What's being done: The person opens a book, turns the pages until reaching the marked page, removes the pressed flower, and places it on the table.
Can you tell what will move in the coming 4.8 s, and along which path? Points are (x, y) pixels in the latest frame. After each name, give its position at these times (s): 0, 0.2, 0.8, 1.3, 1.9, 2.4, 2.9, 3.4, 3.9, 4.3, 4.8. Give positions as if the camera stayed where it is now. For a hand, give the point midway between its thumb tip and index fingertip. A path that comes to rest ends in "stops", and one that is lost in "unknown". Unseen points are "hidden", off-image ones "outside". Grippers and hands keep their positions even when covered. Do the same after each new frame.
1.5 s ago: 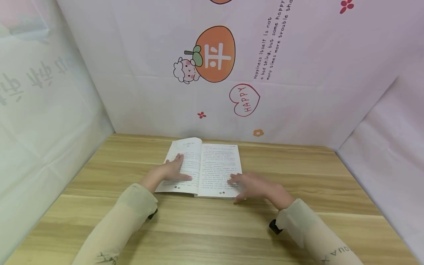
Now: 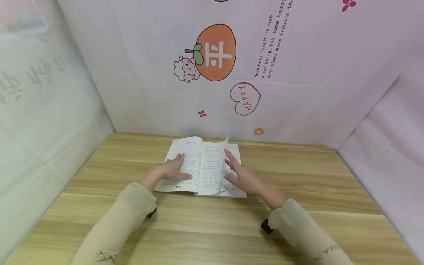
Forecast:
left hand: (191, 164) (191, 160) (188, 152) (195, 155) (196, 157) (192, 156) (192, 159) stops
right hand: (229, 163) (222, 163) (205, 174) (200, 185) (200, 186) (205, 180) (219, 168) (236, 158) (238, 160) (238, 164) (239, 164)

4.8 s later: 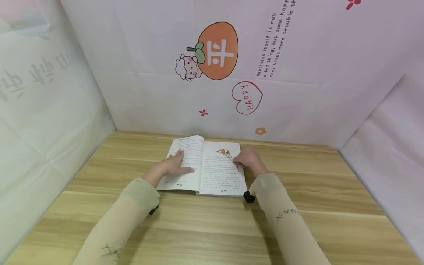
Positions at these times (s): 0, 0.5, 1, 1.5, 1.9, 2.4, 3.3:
pressed orange flower: (229, 155) (228, 153) (229, 155) (235, 150) (254, 152) (268, 154) (274, 156)
right hand: (241, 163) (239, 161) (238, 160) (245, 156) (261, 156) (275, 159) (282, 163)

